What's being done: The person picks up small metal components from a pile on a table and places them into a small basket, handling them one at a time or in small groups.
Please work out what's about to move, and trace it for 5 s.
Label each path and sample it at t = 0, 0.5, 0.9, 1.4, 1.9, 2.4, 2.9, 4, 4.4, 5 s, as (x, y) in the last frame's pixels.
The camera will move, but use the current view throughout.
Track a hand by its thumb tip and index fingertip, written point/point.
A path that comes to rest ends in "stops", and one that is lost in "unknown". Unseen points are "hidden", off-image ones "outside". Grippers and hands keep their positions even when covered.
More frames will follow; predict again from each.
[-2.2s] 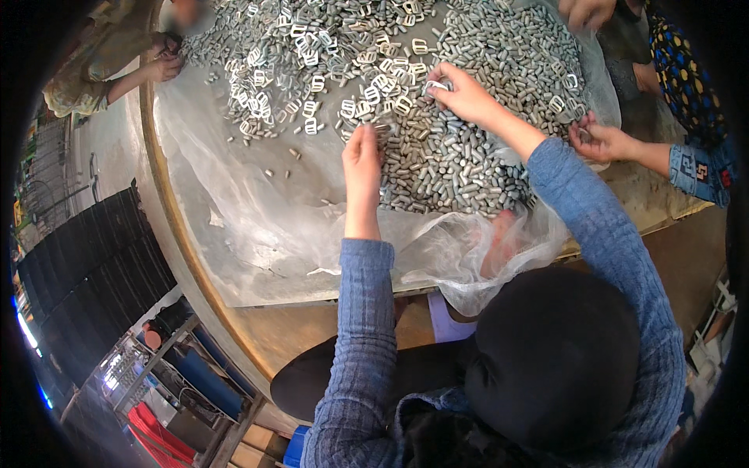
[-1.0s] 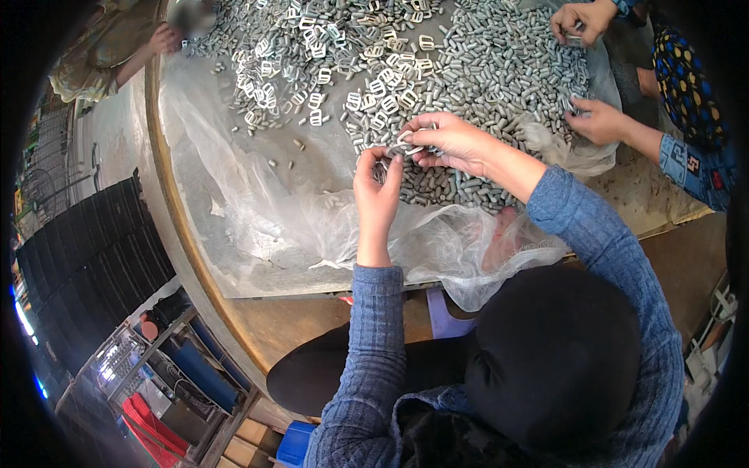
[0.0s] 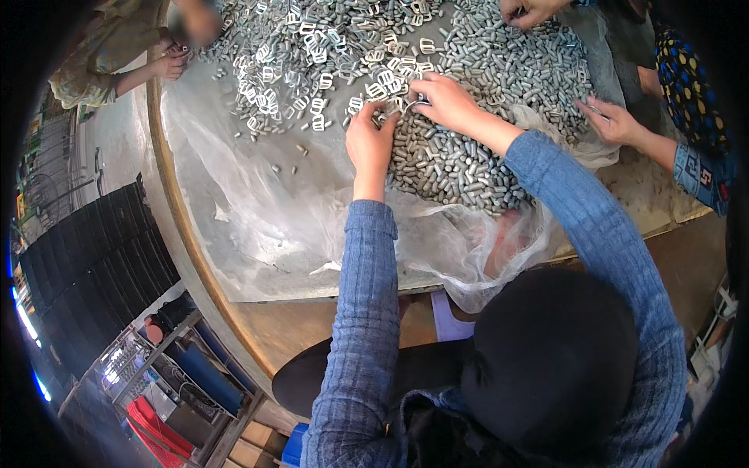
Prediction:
bunch of silver metal buckles: (415, 103) (443, 100) (447, 127) (446, 136) (481, 139) (487, 108) (470, 123) (468, 120) (462, 129) (464, 127)
left hand: (392, 112)/(377, 108) (380, 128)/(369, 122) (424, 122)/(416, 114) (382, 127)/(379, 128) (475, 139)/(469, 126) (419, 124)/(412, 114) (409, 127)/(400, 115) (389, 104)/(380, 99) (368, 100)/(354, 88) (368, 126)/(355, 111)
right hand: (418, 104)/(418, 93) (432, 87)/(430, 83) (436, 105)/(426, 108) (443, 105)/(436, 121) (473, 112)/(453, 116) (495, 80)/(474, 84) (477, 97)/(452, 99) (477, 88)/(452, 91) (467, 95)/(443, 99) (466, 95)/(443, 99)

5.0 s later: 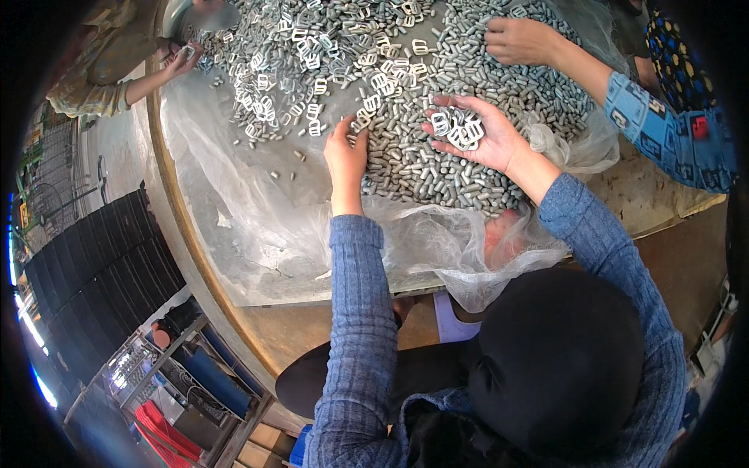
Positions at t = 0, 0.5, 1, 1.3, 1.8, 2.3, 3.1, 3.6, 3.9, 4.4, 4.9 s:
bunch of silver metal buckles: (459, 129) (465, 132) (459, 129) (463, 140) outside hidden hidden hidden hidden hidden hidden
bunch of silver metal buckles: hidden hidden hidden hidden hidden hidden hidden hidden hidden (455, 107) (438, 104)
left hand: (366, 130)/(352, 117) (433, 106)/(431, 91) (375, 112)/(373, 111) (423, 142)/(401, 113) (351, 178)/(339, 163) (416, 187)/(413, 176) (420, 134)/(414, 103) (408, 189)/(406, 172) (397, 170)/(388, 150) (361, 157)/(376, 157) (390, 154)/(387, 154)
right hand: (460, 97)/(438, 102) (460, 99)/(440, 104) (456, 99)/(434, 104) (458, 106)/(436, 111) outside outside (444, 123)/(422, 105) (452, 149)/(440, 129) (437, 137)/(435, 129) (442, 97)/(435, 95) (436, 94)/(434, 95)

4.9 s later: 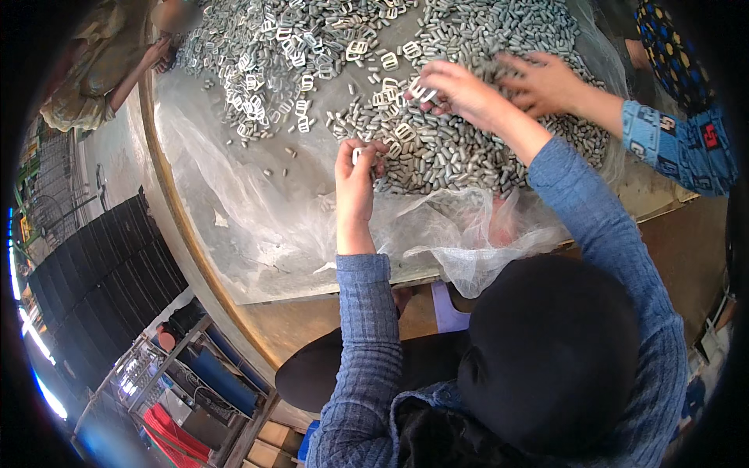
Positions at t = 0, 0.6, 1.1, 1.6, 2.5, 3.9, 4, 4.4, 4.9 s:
bunch of silver metal buckles: (424, 91) (417, 82) (418, 68) (425, 73) (456, 74) (438, 140) (439, 140) (432, 157) (437, 157)
small bunch of silver metal buckles: (363, 157) (368, 150) (384, 151) (370, 168) hidden (393, 171) (393, 171) (392, 163) (393, 178)
left hand: (377, 144)/(374, 144) (377, 136)/(377, 136) (396, 147)/(382, 144) (381, 154)/(378, 161) (425, 134)/(420, 112) (409, 180)/(390, 152) (410, 180)/(390, 152) (401, 169)/(387, 149) (392, 174)/(393, 158)
right hand: (421, 81)/(419, 82) (411, 91)/(415, 82) (425, 72)/(419, 58) (415, 79)/(414, 71) (448, 71)/(436, 58) (428, 108)/(408, 121) (427, 108)/(408, 121) (407, 163)/(406, 159) (412, 132)/(412, 135)

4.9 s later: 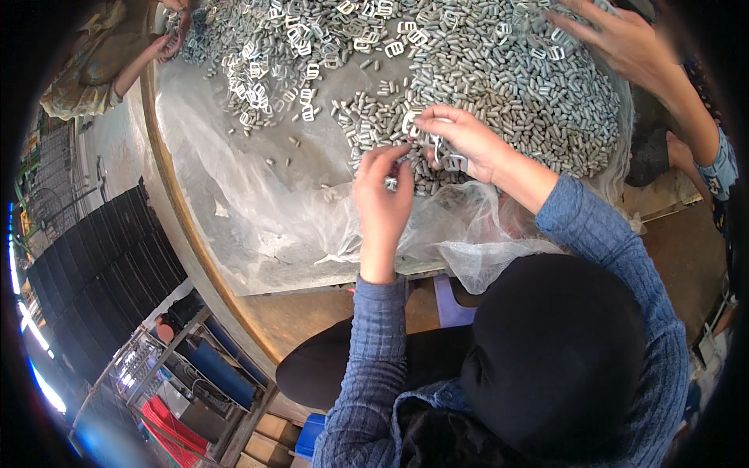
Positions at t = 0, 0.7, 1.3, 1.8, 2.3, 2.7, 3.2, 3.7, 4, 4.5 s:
small bunch of silver metal buckles: hidden hidden hidden hidden hidden hidden (393, 128) (378, 142) (380, 150) (375, 122)
bunch of silver metal buckles: hidden hidden hidden hidden hidden hidden (439, 114) (433, 94) (431, 101) (424, 100)
left hand: (397, 166)/(399, 149) (430, 146)/(426, 129) (365, 166)/(357, 141) (336, 116)/(321, 100) (357, 57)/(316, 49) (410, 123)/(403, 98) (398, 139)/(393, 129) (367, 138)/(367, 133) (363, 139)/(366, 136) (386, 112)/(383, 115)
right hand: (418, 123)/(417, 127) (441, 110)/(428, 114) unknown

